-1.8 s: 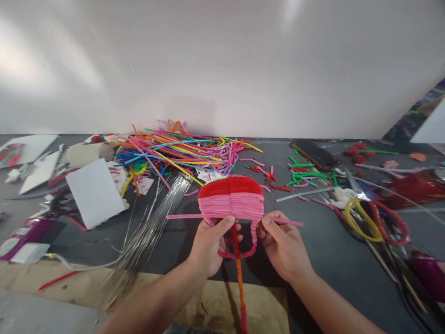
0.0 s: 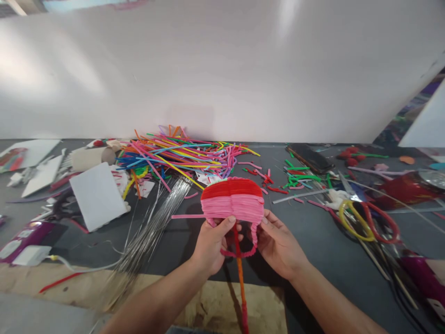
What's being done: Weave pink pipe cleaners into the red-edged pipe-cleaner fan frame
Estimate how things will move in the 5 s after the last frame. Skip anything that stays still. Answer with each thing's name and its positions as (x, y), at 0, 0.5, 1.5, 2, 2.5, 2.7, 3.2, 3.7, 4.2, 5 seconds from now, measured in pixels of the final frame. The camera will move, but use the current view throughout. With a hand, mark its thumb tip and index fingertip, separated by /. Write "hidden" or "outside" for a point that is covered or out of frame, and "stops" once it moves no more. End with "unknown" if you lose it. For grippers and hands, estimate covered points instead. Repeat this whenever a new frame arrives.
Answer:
red and pink pipe-cleaner fan frame: (233, 208) (236, 209) (235, 208) (252, 222) (246, 248) (240, 248) (247, 246) (245, 247) (237, 246) (238, 217)
pink pipe cleaner: (231, 218) (234, 219) (233, 220) (246, 238) (244, 257) (240, 261) (248, 257) (246, 258) (241, 264) (252, 230)
left hand: (235, 217)/(233, 219) (237, 219)/(235, 220) (238, 219)/(238, 221) outside (253, 234)/(254, 216) (254, 233)/(251, 223) (260, 234)/(248, 225) (259, 229)/(260, 225) (244, 217)/(247, 218) (241, 195)/(241, 195)
right hand: (261, 219)/(260, 217) (262, 223)/(259, 217) (264, 220)/(261, 212) (278, 222)/(274, 213) (265, 226)/(259, 218) (262, 224)/(254, 216) (260, 228)/(257, 222) (257, 230)/(254, 223) (268, 212)/(263, 206) (276, 222)/(268, 217)

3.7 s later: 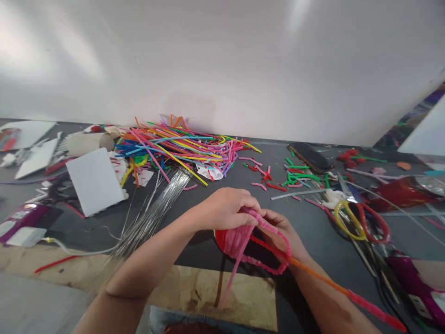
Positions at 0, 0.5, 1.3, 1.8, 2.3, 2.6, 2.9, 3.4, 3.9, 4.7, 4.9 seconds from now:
red and pink pipe-cleaner fan frame: (242, 238) (234, 237) (237, 210) (247, 220) (234, 209) (229, 234) (224, 247) (225, 243) (254, 191) (248, 196) (257, 188)
pink pipe cleaner: (242, 249) (237, 255) (250, 222) (263, 228) (247, 221) (233, 246) (227, 254) (228, 253) (245, 203) (239, 204) (247, 187)
left hand: (257, 222)/(258, 218) (243, 210)/(246, 211) (241, 189)/(241, 189) (255, 199)/(255, 198) (238, 184)/(237, 183) (241, 212)/(242, 212) (241, 230)/(246, 231) (245, 227)/(254, 214) (239, 178)/(237, 181) (236, 167)/(234, 178) (230, 159)/(240, 166)
right hand: (255, 223)/(252, 217) (267, 207)/(262, 201) (274, 217)/(267, 211) (264, 213)/(261, 205) (292, 202)/(288, 204) (283, 201)/(269, 213) (254, 231)/(250, 241) (247, 226)/(248, 233) (277, 201)/(278, 207) (268, 205)/(264, 207) (277, 199)/(273, 201)

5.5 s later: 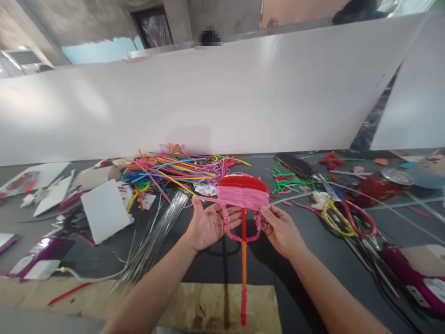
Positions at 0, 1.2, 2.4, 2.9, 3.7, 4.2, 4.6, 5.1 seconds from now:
red and pink pipe-cleaner fan frame: (243, 199) (236, 207) (238, 206) (235, 207) (234, 205) (235, 204) (236, 205) (229, 212)
pink pipe cleaner: (234, 203) (228, 215) (230, 212) (226, 211) (227, 211) (228, 212) (230, 213) (224, 220)
left hand: (194, 196)/(232, 203) (221, 211)/(223, 217) (216, 209)/(215, 212) (213, 206)/(213, 210) (213, 207)/(213, 211) (214, 207)/(215, 210) (216, 208)/(218, 209) (224, 217)/(230, 218)
right hand: (261, 208)/(260, 210) (255, 216)/(254, 216) (255, 214)/(256, 213) (254, 219)/(249, 210) (254, 216)/(251, 212) (254, 215)/(252, 211) (254, 216)/(253, 211) (249, 221)/(245, 216)

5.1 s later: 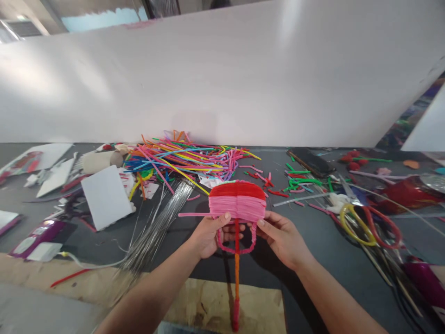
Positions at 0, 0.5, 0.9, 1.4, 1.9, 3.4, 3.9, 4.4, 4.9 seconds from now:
red and pink pipe-cleaner fan frame: (237, 209) (234, 210) (233, 209) (234, 210) (232, 208) (266, 194) (259, 184) (257, 201) (259, 203)
pink pipe cleaner: (231, 217) (229, 216) (228, 216) (229, 216) (227, 215) (261, 202) (252, 193) (254, 211) (256, 213)
left hand: (232, 214)/(237, 216) (232, 211)/(234, 214) (232, 211)/(233, 214) (233, 212)/(235, 215) (231, 211)/(233, 213) (264, 237)/(263, 201) (247, 203)/(253, 192) (245, 218)/(246, 207) (245, 226)/(247, 212)
right hand: (259, 222)/(254, 215) (256, 222)/(250, 215) (261, 223)/(255, 220) (263, 224)/(254, 220) (260, 217)/(255, 217) (279, 212)/(274, 219) (299, 211)/(280, 210) (270, 224)/(263, 216) (269, 224)/(261, 220)

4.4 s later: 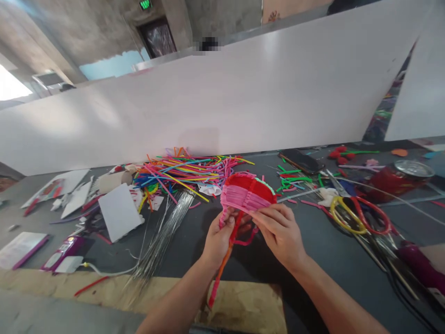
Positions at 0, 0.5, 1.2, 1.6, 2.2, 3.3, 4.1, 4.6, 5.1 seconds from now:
red and pink pipe-cleaner fan frame: (245, 201) (247, 203) (238, 208) (236, 207) (239, 208) (241, 206) (228, 200) (233, 203) (234, 204)
pink pipe cleaner: (243, 210) (245, 211) (240, 218) (238, 217) (240, 218) (238, 222) (235, 209) (240, 213) (242, 214)
left hand: (237, 217)/(238, 208) (235, 223)/(239, 211) (235, 217)/(237, 213) (233, 216)/(235, 212) (236, 217)/(238, 213) (224, 210)/(233, 213) (213, 206)/(224, 210) (218, 206)/(225, 212) (219, 207)/(226, 212)
right hand: (258, 220)/(249, 213) (257, 220)/(249, 217) (255, 225)/(246, 221) (255, 224)/(246, 218) (252, 223)/(244, 220) (262, 233)/(255, 227) (261, 213)/(257, 224) (260, 211)/(259, 210) (258, 213)/(260, 211)

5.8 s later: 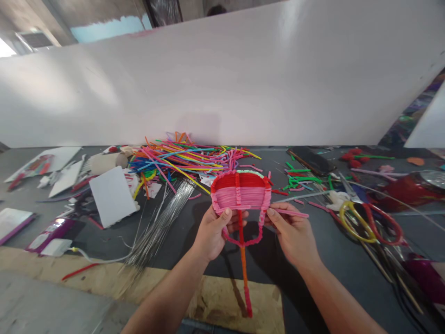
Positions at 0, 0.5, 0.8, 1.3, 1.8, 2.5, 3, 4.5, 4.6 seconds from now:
red and pink pipe-cleaner fan frame: (241, 199) (239, 199) (242, 202) (243, 204) (238, 200) (244, 205) (252, 207) (245, 206) (243, 204)
pink pipe cleaner: (250, 209) (248, 209) (248, 213) (249, 215) (246, 209) (252, 214) (253, 218) (249, 219) (249, 216)
left hand: (232, 208)/(234, 206) (231, 205)/(230, 206) (235, 210)/(235, 208) (240, 216)/(238, 210) (230, 207)/(232, 206) (238, 212)/(238, 209) (239, 213)/(242, 210) (239, 215)/(239, 212) (237, 214)/(236, 210)
right hand: (269, 210)/(268, 209) (273, 214)/(267, 206) (269, 219)/(257, 208) (272, 221)/(253, 213) (272, 206)/(269, 204) (283, 230)/(278, 225) (265, 220)/(255, 218) (278, 227)/(274, 222) (283, 229)/(282, 222)

